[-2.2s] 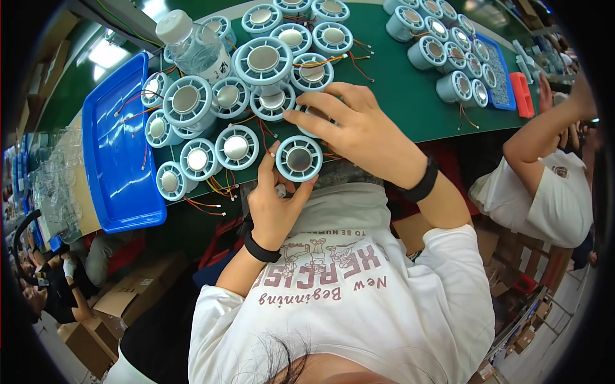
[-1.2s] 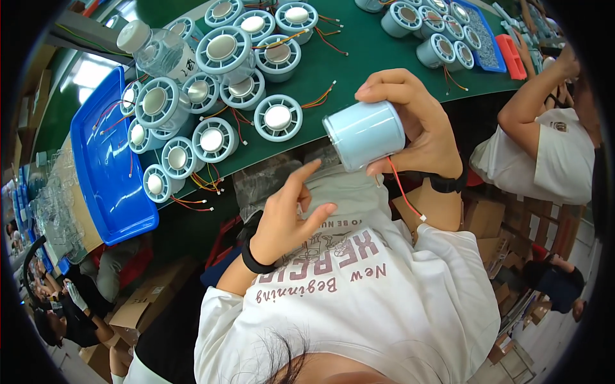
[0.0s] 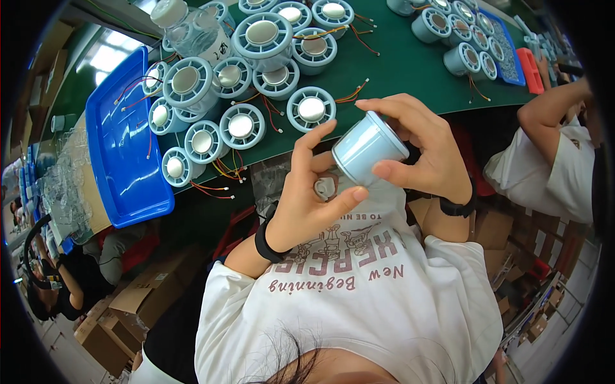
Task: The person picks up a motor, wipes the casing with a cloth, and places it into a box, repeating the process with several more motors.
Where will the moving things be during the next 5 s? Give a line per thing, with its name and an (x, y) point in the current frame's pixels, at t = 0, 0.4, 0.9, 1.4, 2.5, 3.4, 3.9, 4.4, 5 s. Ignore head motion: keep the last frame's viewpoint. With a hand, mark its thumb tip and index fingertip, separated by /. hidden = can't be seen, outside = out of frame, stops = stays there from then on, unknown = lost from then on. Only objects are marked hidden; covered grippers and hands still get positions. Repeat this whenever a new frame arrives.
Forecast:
light blue motor: (370, 149) (348, 85) stops
light blue motor: hidden outside outside outside (396, 134) (390, 132) (429, 39) (436, 51) (436, 55)
white wiping cloth: (325, 186) hidden hidden hidden (337, 180) (329, 172) (317, 155) (277, 143) (298, 178)
left hand: (361, 193)/(339, 132) (346, 178)/(345, 158) (355, 191)/(359, 169) (337, 212)/(354, 186) (391, 188)/(363, 114) (387, 192)/(356, 116) (341, 165)/(333, 113) (290, 138)/(265, 105) (308, 168)/(282, 147)
right hand: (377, 163)/(368, 101) (357, 109)/(341, 65) outside outside (439, 179)/(401, 78) (446, 144)/(390, 79) (425, 49)/(435, 24) (426, 47)/(453, 30) (319, 192)/(314, 168)

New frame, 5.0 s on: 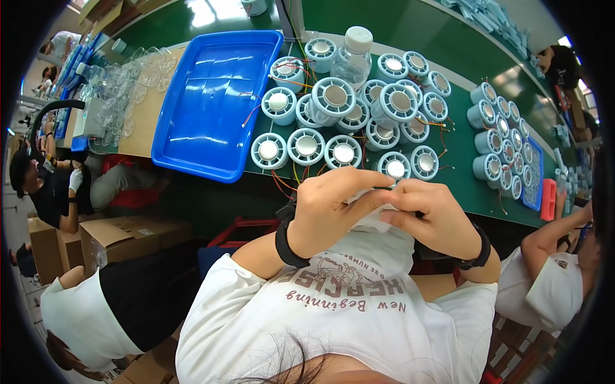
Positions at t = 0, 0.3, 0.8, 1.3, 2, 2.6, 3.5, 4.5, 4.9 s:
light blue motor: (254, 6) (254, 6) (254, 6) (254, 6) (254, 6) (254, 6) (446, 146) (429, 190) (437, 195)
white wiping cloth: (377, 209) (384, 212) (345, 207) (372, 209) hidden hidden hidden (471, 204) (467, 210)
left hand: (391, 205)/(385, 183) (377, 209)/(373, 192) (318, 181)/(326, 174) (370, 209)/(358, 205) (285, 165)/(273, 130) (261, 172)/(248, 149) (387, 184)/(407, 161) (401, 205)/(418, 201) (401, 212)/(422, 220)
right hand: (384, 226)/(383, 209) (404, 211)/(385, 204) (381, 207)/(362, 188) (375, 230)/(361, 197) (354, 49)/(362, 35) outside (460, 166)/(453, 103) (488, 209)/(471, 161) (439, 220)/(450, 170)

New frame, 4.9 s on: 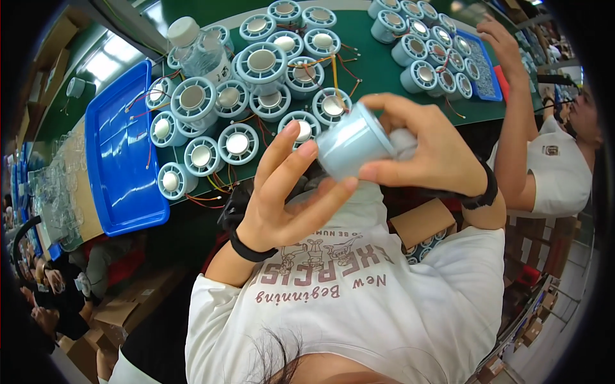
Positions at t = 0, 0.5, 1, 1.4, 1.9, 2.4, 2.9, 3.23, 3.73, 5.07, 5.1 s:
light blue motor: (356, 142) (392, 50) (385, 51) stops
light blue motor: (261, 66) (261, 66) (261, 66) (261, 66) (272, 67) (376, 64) (351, 71) (350, 77) stops
light blue motor: (76, 87) (76, 87) (76, 87) hidden hidden hidden hidden hidden hidden outside outside
white wiping cloth: (403, 143) (335, 145) (234, 154) (199, 197) (175, 201) (176, 196) (187, 190) (194, 186) (235, 194) hidden hidden
left hand: (322, 179)/(342, 182) (151, 349)/(135, 360) (238, 223)/(214, 158) (200, 207)/(194, 197) (156, 207)/(147, 193) (175, 201)/(162, 185) (180, 195)/(172, 183) (195, 192)/(180, 180) (238, 195)/(223, 177) (190, 206)/(196, 215) (193, 206)/(200, 214)
right hand: (366, 172)/(364, 104) (379, 64)/(404, 55) (279, 141)/(200, 134) (246, 108)/(212, 67) (273, 91)/(258, 42) (383, 86)/(357, 43) (357, 93)/(334, 41) (371, 94)/(352, 36) (317, 149)/(291, 118) outside outside

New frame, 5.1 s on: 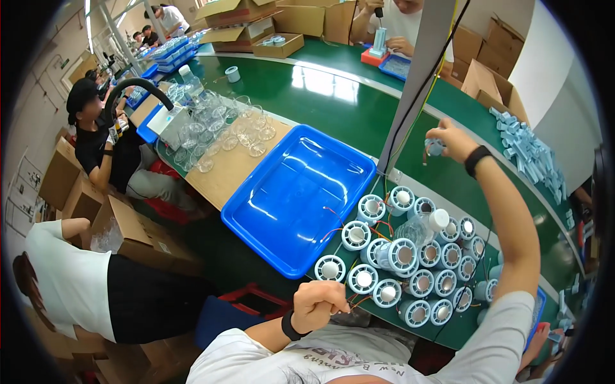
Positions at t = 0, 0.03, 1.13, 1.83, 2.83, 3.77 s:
light blue motor: (436, 146) (441, 144) (435, 368) (433, 377) outside hidden
white wiping cloth: hidden hidden (403, 358) (391, 371) (412, 383) (397, 369)
left hand: (336, 297)/(342, 308) (339, 299)/(345, 310) (410, 380)/(438, 346) (434, 344)/(426, 383) (448, 360)/outside (441, 356)/(435, 376)
right hand: (443, 154)/(428, 139) (451, 156)/(435, 140) (462, 373)/(447, 356) outside/(451, 352) outside outside

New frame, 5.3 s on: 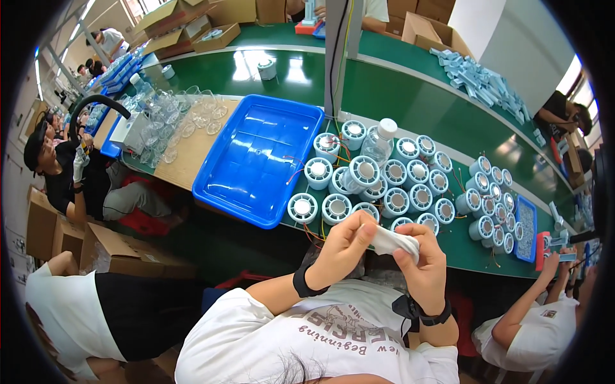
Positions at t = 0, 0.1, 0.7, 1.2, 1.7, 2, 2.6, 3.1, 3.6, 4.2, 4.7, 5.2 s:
light blue motor: (303, 207) (303, 207) (303, 207) (305, 204) (302, 205) (295, 204) (278, 189) (300, 193) (323, 196) (355, 215) (360, 226) (369, 223)
clear plastic bottle with white cap: (379, 144) (379, 144) (379, 144) (379, 144) (381, 137) (424, 99) (447, 95) (404, 110) (401, 117) stops
white wiping cloth: (394, 243) (390, 242) (404, 241) (407, 119) (398, 119) (470, 95) (442, 136) (421, 84) (427, 91) (392, 224) (422, 187) (413, 253)
left hand: (376, 227)/(377, 226) (374, 227)/(373, 222) (385, 246)/(378, 226) (305, 222)/(306, 189) (304, 219)/(304, 186) (300, 215)/(291, 187) (287, 211)/(258, 168) (275, 201)/(292, 176) (287, 198)/(324, 189) (326, 213)/(360, 213) (325, 236)/(361, 223) (337, 217)/(370, 220)
right hand: (395, 250)/(396, 239) (396, 250)/(395, 240) (413, 231)/(396, 227) (395, 125)/(405, 120) (387, 119)/(404, 110) (457, 74)/(465, 79) (442, 92)/(433, 97) (409, 88)/(421, 83) (420, 95)/(428, 92) (384, 247)/(370, 229) (421, 209)/(409, 187) (421, 232)/(412, 207)

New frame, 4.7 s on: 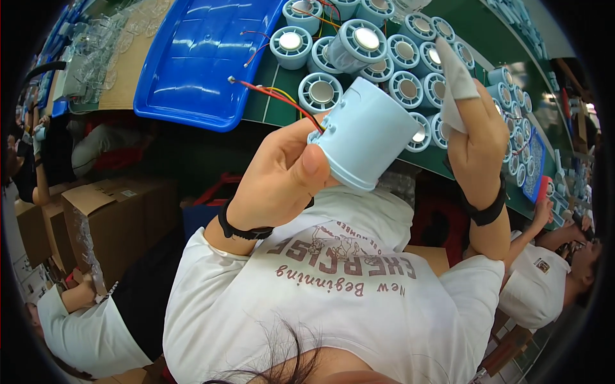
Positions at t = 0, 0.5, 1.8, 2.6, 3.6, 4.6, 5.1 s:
light blue motor: (365, 133) (379, 126) (386, 128) (360, 135) (203, 51) (235, 48) (235, 48)
light blue motor: outside outside outside outside (489, 37) (448, 156) (439, 159)
white wiping cloth: (455, 84) (438, 180) (450, 170) (410, 168) hidden (504, 172) (501, 186)
left hand: (303, 155)/(362, 125) (323, 117)/(376, 120) (328, 100)/(388, 124) (314, 103)/(383, 137) (208, 58)/(177, 38) (440, 151)/(449, 149) (423, 185)/(448, 134)
right hand: (450, 115)/(439, 80) (449, 149)/(441, 111) (446, 162)/(450, 132) (441, 141)/(443, 125) (476, 32)/(491, 32) (492, 171)/(475, 127) (497, 178)/(490, 140)

